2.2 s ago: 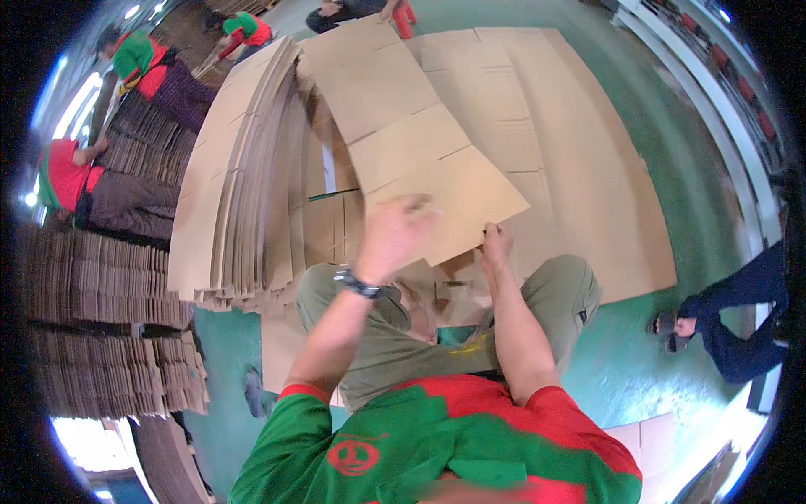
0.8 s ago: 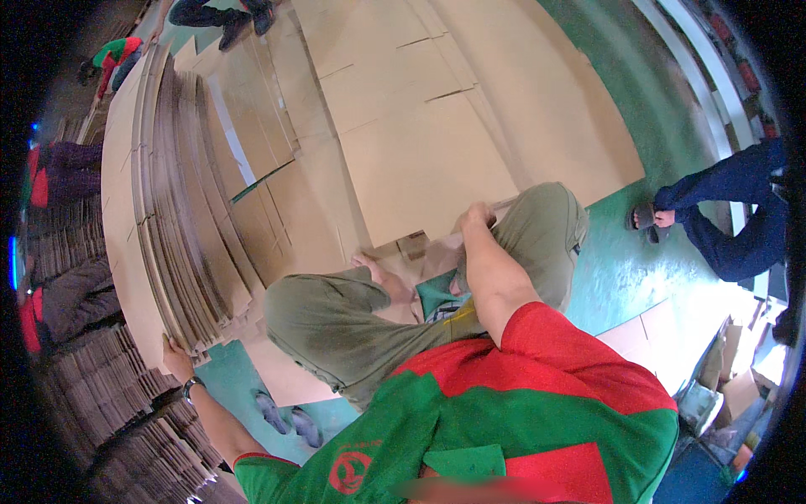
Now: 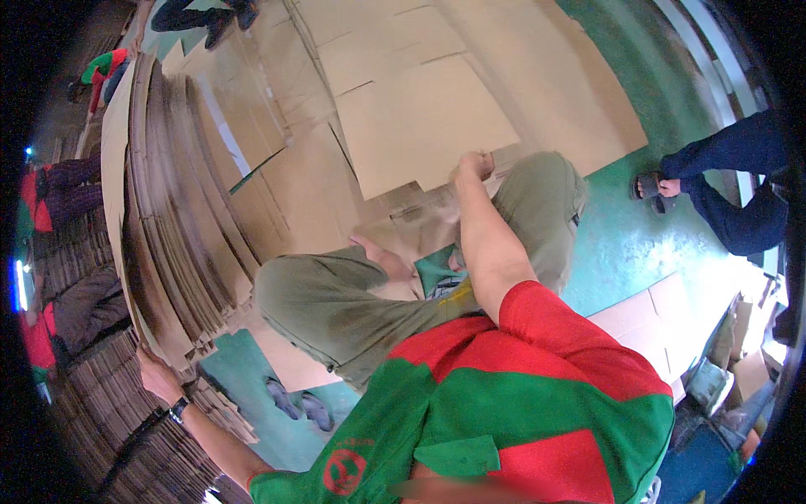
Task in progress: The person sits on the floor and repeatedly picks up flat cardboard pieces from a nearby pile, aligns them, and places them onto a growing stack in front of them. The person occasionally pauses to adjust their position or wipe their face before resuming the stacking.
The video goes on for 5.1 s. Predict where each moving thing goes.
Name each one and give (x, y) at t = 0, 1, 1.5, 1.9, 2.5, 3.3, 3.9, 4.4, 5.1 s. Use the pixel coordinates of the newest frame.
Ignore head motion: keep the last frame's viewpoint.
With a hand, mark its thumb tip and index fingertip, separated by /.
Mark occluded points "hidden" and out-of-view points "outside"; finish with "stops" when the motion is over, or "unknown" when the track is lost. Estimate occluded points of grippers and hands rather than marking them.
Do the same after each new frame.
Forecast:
slotted brown cardboard sheet: (397, 69) (405, 71) (353, 80) hidden hidden hidden hidden hidden hidden
slotted brown cardboard sheet: (116, 208) (131, 160) (207, 163) (335, 88) (383, 64) (403, 70) (343, 109) hidden hidden
slotted brown cardboard sheet: hidden hidden (118, 272) (118, 272) (118, 272) (118, 272) (125, 256) (305, 104) (385, 82)
left hand: (146, 347)/(140, 344) (161, 372)/(152, 364) (328, 196)/(319, 177) (452, 137)/(446, 128) (229, 282)/(223, 272) (195, 327)/(177, 330) (253, 232)/(237, 235) (450, 178)/(421, 153) (197, 318)/(177, 324)
right hand: (483, 154)/(480, 152) (484, 140)/(517, 136) (348, 260)/(325, 229) (376, 211)/(375, 196) (475, 148)/(476, 146) (464, 137)/(481, 124) (300, 284)/(283, 235) (432, 136)/(426, 125) (466, 171)/(477, 173)

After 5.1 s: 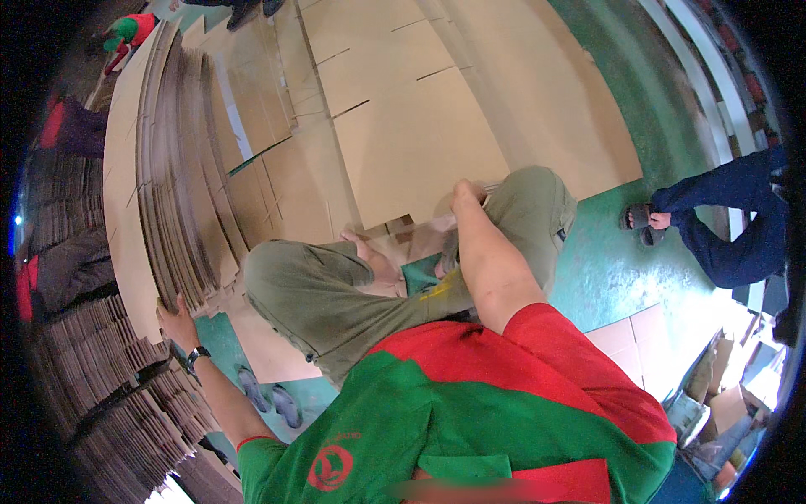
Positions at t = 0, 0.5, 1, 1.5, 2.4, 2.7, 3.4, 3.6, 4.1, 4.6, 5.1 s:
slotted brown cardboard sheet: (393, 88) (389, 81) (403, 95) (320, 81) (320, 81) (320, 81) (320, 81) hidden hidden hidden hidden
slotted brown cardboard sheet: (123, 183) (123, 183) (123, 183) (126, 218) (223, 149) (219, 146) (313, 100) (356, 78) (385, 72) (391, 74) (346, 115)
slotted brown cardboard sheet: hidden hidden hidden hidden (114, 205) (114, 205) (114, 205) (114, 205) (114, 205) (112, 223) (152, 197)
left hand: (178, 297)/(157, 300) (169, 306)/(156, 307) (165, 306)/(157, 306) (175, 267)/(167, 264) (174, 300)/(163, 296) (172, 308)/(159, 309) (174, 304)/(168, 306) (173, 306)/(165, 308) (175, 298)/(164, 298) (160, 302)/(151, 293) (229, 178)/(216, 181)
right hand: (460, 186)/(470, 190) (462, 193)/(468, 199) (470, 188)/(478, 193) (373, 163)/(382, 137) (344, 164)/(343, 164) (351, 167)/(347, 168) (444, 156)/(440, 151) (461, 152)/(459, 145) (480, 145)/(479, 145) (489, 152)/(503, 157) (263, 253)/(258, 207)

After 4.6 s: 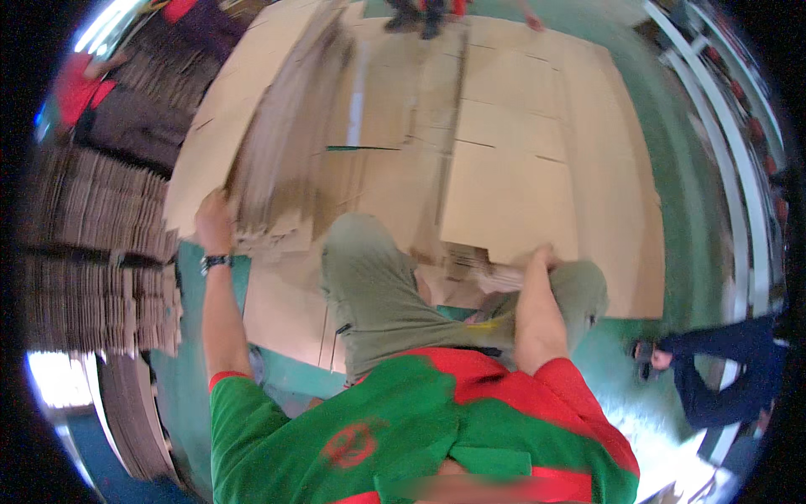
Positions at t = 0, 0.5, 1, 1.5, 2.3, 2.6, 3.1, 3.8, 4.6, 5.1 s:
slotted brown cardboard sheet: (227, 107) (293, 111) (302, 113) (330, 97) (481, 125) (507, 138) (521, 113) hidden hidden hidden
slotted brown cardboard sheet: hidden hidden hidden (227, 154) (291, 109) (286, 113) (383, 106) (493, 142) (498, 147) (498, 147)
slotted brown cardboard sheet: hidden hidden hidden hidden (192, 161) (192, 161) (192, 161) (192, 161) (297, 124) (376, 121)
left hand: (222, 202)/(219, 188) (384, 143)/(371, 138) (377, 233)/(369, 233) (313, 229)/(318, 222) (269, 229)/(270, 223) (275, 228)/(275, 221) (452, 219)/(460, 220) (244, 217)/(236, 199) (455, 173)/(446, 163) (251, 198)/(243, 190)
right hand: (553, 243)/(561, 253) (369, 216)/(382, 181) (376, 186)/(376, 182) (396, 177)/(399, 172) (590, 232)/(583, 226) (573, 225)/(575, 228) (495, 173)/(487, 171) (569, 226)/(567, 232) (396, 201)/(393, 182) (511, 194)/(511, 190)

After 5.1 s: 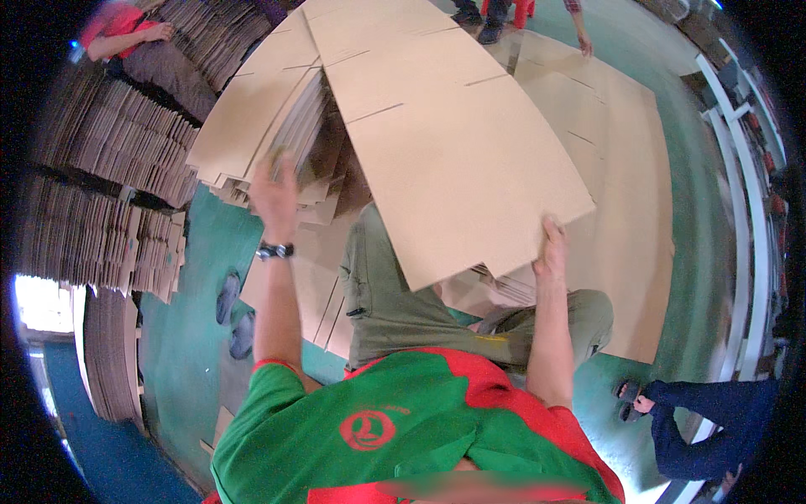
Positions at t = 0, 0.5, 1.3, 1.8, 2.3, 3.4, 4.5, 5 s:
slotted brown cardboard sheet: (435, 113) (487, 141) (546, 159) (566, 176) (555, 188) (555, 188) hidden hidden
slotted brown cardboard sheet: (258, 88) (258, 88) (258, 88) (380, 37) (541, 141) (506, 149) (551, 175) (551, 175)
slotted brown cardboard sheet: hidden hidden hidden hidden hidden (288, 65) (304, 56) (398, 93)
left hand: (292, 160)/(284, 150) (253, 168)/(236, 164) (233, 157)/(234, 156) (238, 118)/(231, 115) (402, 133)/(385, 122) (263, 164)/(245, 150) (268, 153)/(265, 151) (501, 163)/(493, 167)
right hand: (546, 214)/(545, 210) (599, 279)/(593, 272) (600, 280)/(598, 276) (579, 255)/(582, 254) (531, 243)/(551, 236) (555, 237)/(551, 231) (526, 239)/(551, 236) (433, 204)/(437, 190)

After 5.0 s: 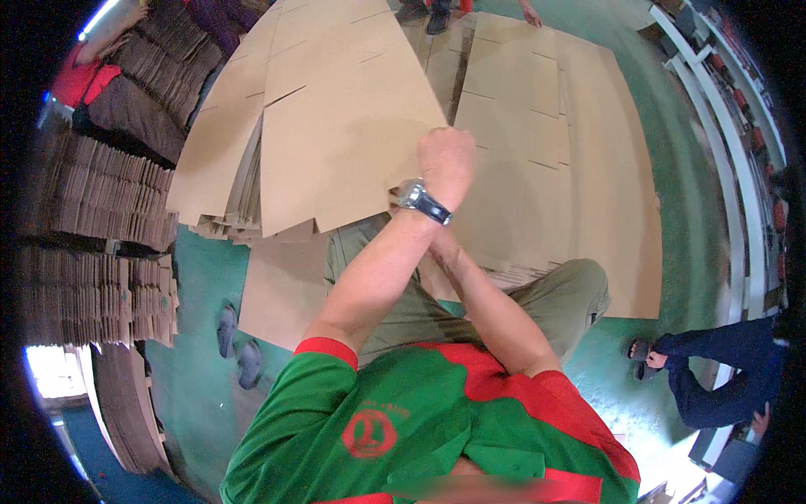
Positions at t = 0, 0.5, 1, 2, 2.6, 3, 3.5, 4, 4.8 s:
slotted brown cardboard sheet: (346, 101) (433, 91) (487, 138) (512, 142) (548, 125) (548, 125) hidden hidden hidden
slotted brown cardboard sheet: (217, 120) (217, 120) (217, 120) (275, 78) (374, 122) (414, 116) (467, 138) (521, 147) (535, 142)
slotted brown cardboard sheet: hidden hidden hidden hidden (235, 112) (235, 112) (235, 112) (282, 82) (388, 133)
left hand: (461, 149)/(454, 155) (264, 165)/(247, 155) (227, 201)/(221, 191) (262, 158)/(256, 151) (506, 196)/(495, 178) (247, 188)/(227, 177) (234, 201)/(225, 193) (232, 180)/(225, 177) (505, 214)/(485, 199)
right hand: (402, 202)/(404, 187) (506, 187)/(501, 185) (534, 235)/(532, 235) (542, 243)/(549, 255) (457, 201)/(448, 189) (508, 209)/(505, 200) (539, 224)/(538, 215) (544, 234)/(548, 232) (446, 197)/(439, 188)

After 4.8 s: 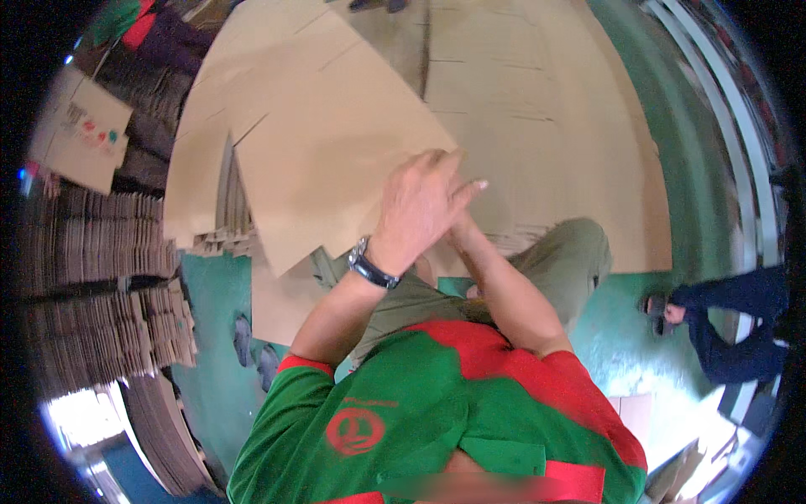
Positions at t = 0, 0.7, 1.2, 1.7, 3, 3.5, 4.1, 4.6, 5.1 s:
slotted brown cardboard sheet: (327, 126) (388, 91) (438, 96) (487, 105) (490, 115) (490, 115) hidden hidden hidden
slotted brown cardboard sheet: (195, 139) (195, 139) (195, 139) (195, 139) (230, 93) (306, 98) (481, 92) (488, 112) (488, 112)
left hand: (472, 184)/(449, 171) (223, 217)/(209, 213) (218, 217)/(210, 212) (215, 217)/(209, 215) (217, 214)/(210, 214) (376, 181)/(371, 171) (271, 158)/(253, 151) (221, 212)/(213, 206) (248, 181)/(236, 175)
right hand: (412, 176)/(407, 167) (522, 169)/(516, 171) (539, 187)/(534, 186) (545, 192)/(542, 191) (519, 192)/(534, 184) (373, 230)/(379, 186) (522, 183)/(523, 184) (516, 195)/(543, 196) (445, 201)/(447, 181)

